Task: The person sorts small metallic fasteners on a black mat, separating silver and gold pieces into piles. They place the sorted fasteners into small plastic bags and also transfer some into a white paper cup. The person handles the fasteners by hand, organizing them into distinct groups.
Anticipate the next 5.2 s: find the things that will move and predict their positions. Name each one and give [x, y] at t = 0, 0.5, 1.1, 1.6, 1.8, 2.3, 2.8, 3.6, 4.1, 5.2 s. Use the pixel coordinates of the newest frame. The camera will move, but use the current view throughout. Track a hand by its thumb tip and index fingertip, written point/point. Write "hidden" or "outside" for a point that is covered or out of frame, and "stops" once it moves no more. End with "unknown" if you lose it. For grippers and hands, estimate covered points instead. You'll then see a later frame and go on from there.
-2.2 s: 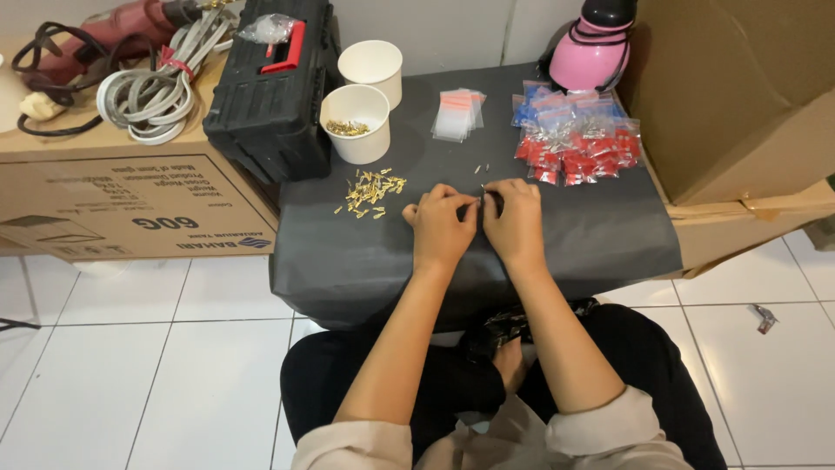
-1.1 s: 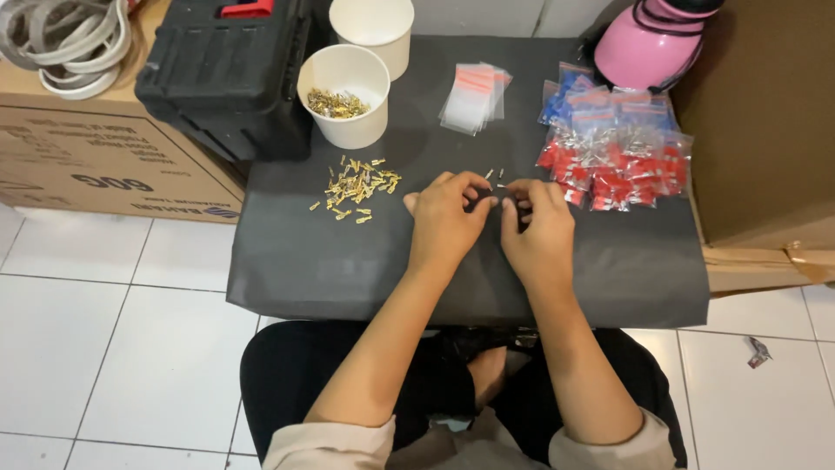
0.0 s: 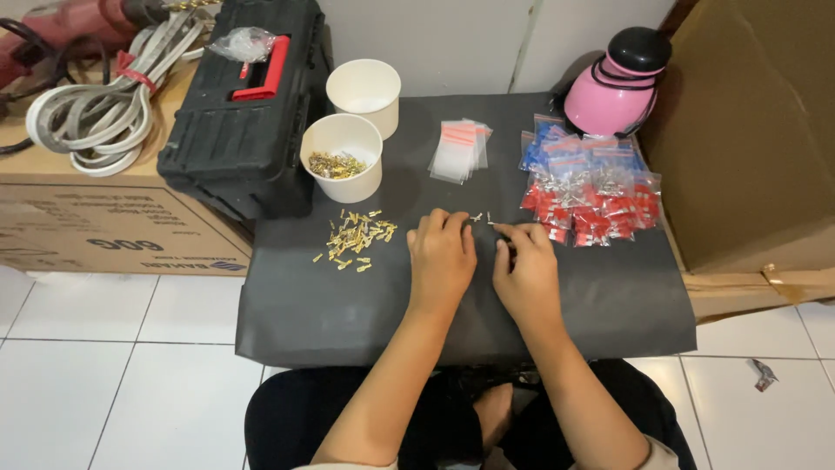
left hand: [465, 232]/[465, 222] [472, 234]/[475, 226] [351, 252]/[354, 240] [338, 223]/[332, 224] [347, 220]/[336, 223] [349, 221]/[343, 223] [344, 207]/[341, 207] [482, 249]/[472, 250] [477, 228]/[462, 221] [339, 253]/[334, 246]
right hand: [504, 242]/[497, 228] [503, 246]/[496, 225] [436, 260]/[426, 240] [366, 224]/[364, 213] [369, 222]/[365, 214] [374, 225]/[370, 216] [379, 209]/[380, 204] [502, 247]/[507, 246] [519, 233]/[511, 229] [447, 263]/[430, 254]

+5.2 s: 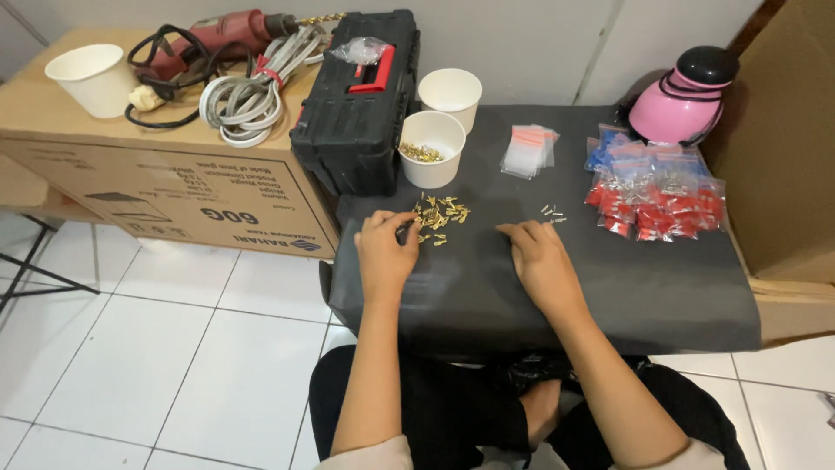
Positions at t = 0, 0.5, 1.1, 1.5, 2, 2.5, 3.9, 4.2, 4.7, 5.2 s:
left hand: [419, 226]/[415, 220] [413, 218]/[413, 217] [406, 210]/[407, 210] [402, 211]/[405, 211] [399, 211]/[404, 210] [400, 211]/[404, 211] [552, 239]/[555, 233] [546, 244]/[541, 240] [550, 237]/[545, 235] [537, 236]/[536, 234]
right hand: [515, 241]/[500, 232] [480, 224]/[471, 214] [457, 209]/[444, 203] [445, 221]/[436, 216] [439, 221]/[437, 219] [437, 219]/[437, 215] [574, 232]/[574, 230] [586, 230]/[581, 226] [567, 233]/[573, 231] [574, 231]/[575, 229]

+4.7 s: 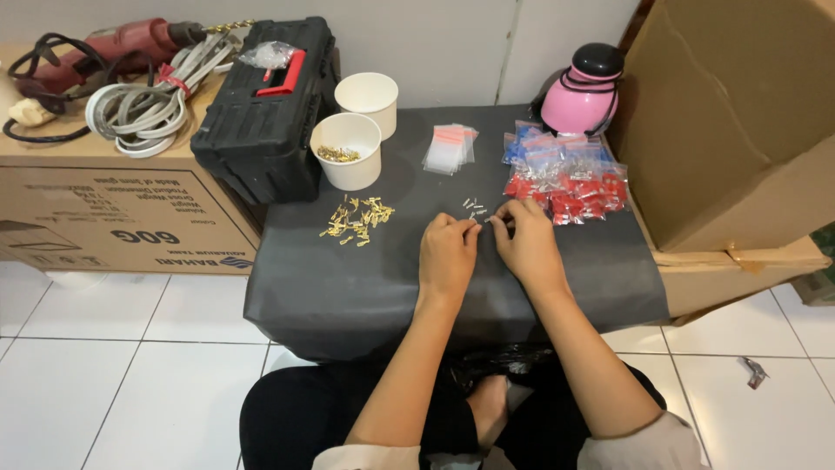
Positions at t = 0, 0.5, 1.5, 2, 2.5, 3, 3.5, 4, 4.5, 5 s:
left hand: [476, 226]/[472, 225] [463, 226]/[463, 224] [342, 216]/[340, 203] [344, 213]/[342, 206] [343, 212]/[340, 207] [334, 214]/[333, 209] [339, 214]/[336, 212] [330, 197]/[327, 205] [371, 199]/[367, 196] [476, 209]/[462, 183]
right hand: [493, 221]/[498, 219] [499, 219]/[500, 217] [402, 224]/[396, 217] [358, 217]/[354, 211] [358, 222]/[358, 218] [358, 219]/[361, 214] [356, 220]/[358, 216] [365, 183]/[368, 181] [470, 179]/[472, 178] [494, 214]/[491, 209]

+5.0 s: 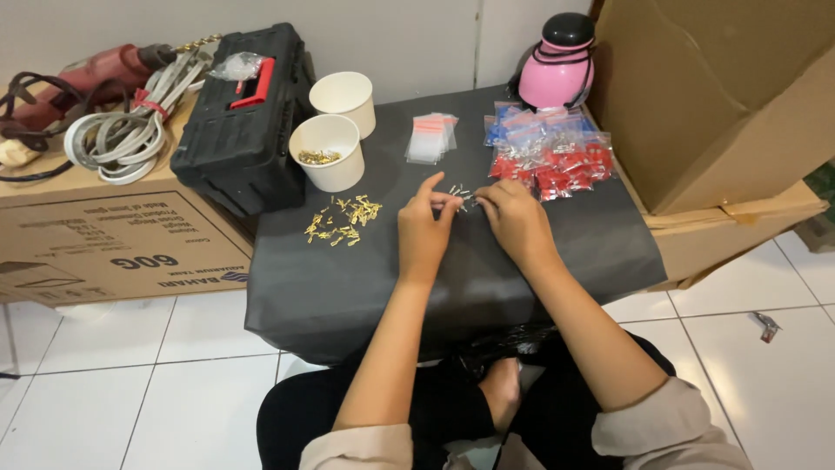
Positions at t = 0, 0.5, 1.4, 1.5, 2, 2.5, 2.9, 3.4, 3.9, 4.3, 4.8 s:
left hand: [461, 199]/[444, 174] [461, 227]/[443, 188] [370, 254]/[279, 243] [361, 252]/[275, 239] [360, 233]/[315, 211] [358, 223]/[319, 204] [356, 226]/[323, 205] [338, 206]/[322, 187] [434, 139]/[417, 108] [442, 149]/[419, 122] [439, 147]/[439, 138]
right hand: [480, 202]/[477, 198] [483, 213]/[472, 182] [400, 263]/[388, 220] [389, 252]/[388, 207] [369, 240]/[351, 201] [364, 240]/[335, 194] [361, 236]/[329, 199] [372, 212]/[350, 193] [477, 115]/[461, 101] [448, 133]/[443, 113] [450, 144]/[448, 107]

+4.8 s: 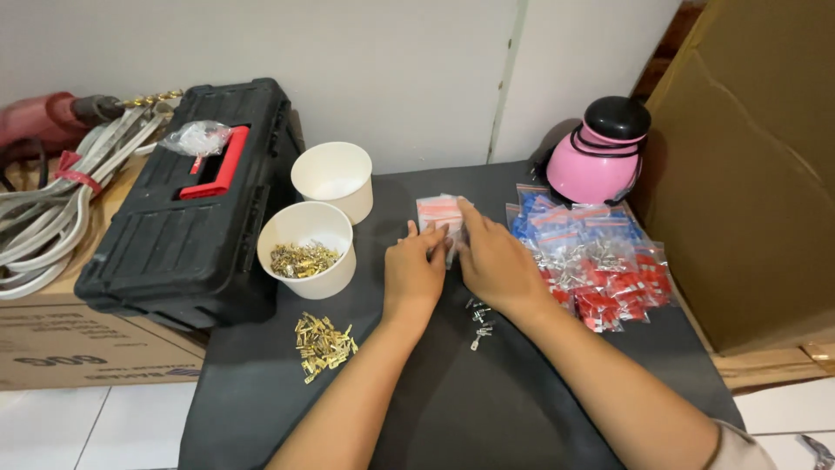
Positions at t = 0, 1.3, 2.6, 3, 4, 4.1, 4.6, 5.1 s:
small clear zip bag: [440, 225] [456, 223] [452, 223] [450, 224] [462, 244] [464, 244] [470, 251] [458, 246]
left hand: [447, 242]/[447, 228] [454, 214]/[454, 196] [474, 233]/[441, 241] [466, 238]/[446, 237] [472, 257]/[470, 214] [470, 254]/[473, 210] [470, 257]/[475, 224] [469, 238]/[466, 210]
right hand: [463, 247]/[462, 202] [460, 218]/[471, 215] [484, 213]/[469, 218] [473, 235]/[455, 238] [475, 250]/[464, 237] [472, 250]/[462, 239] [474, 256]/[471, 242] [483, 238]/[465, 236]

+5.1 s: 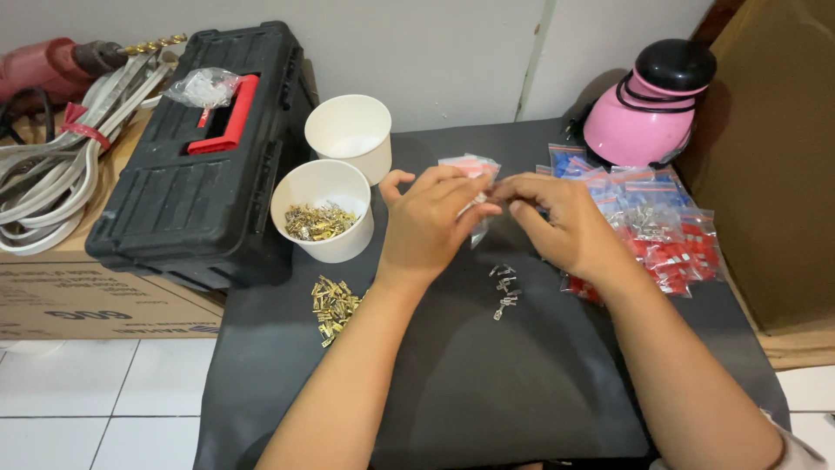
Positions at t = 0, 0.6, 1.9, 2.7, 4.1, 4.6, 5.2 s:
small clear zip bag: [483, 213] [500, 180] [479, 194] [464, 184] [484, 195] [469, 187] [469, 188]
left hand: [497, 205]/[494, 174] [502, 225]/[490, 156] [502, 215]/[492, 166] [484, 186]/[465, 148] [503, 214]/[492, 175] [486, 197]/[472, 161] [486, 197]/[473, 164]
right hand: [513, 205]/[492, 202] [520, 176]/[515, 184] [503, 188]/[491, 179] [500, 267]/[496, 247] [525, 180]/[553, 170] [521, 282]/[496, 219] [517, 262]/[491, 231]

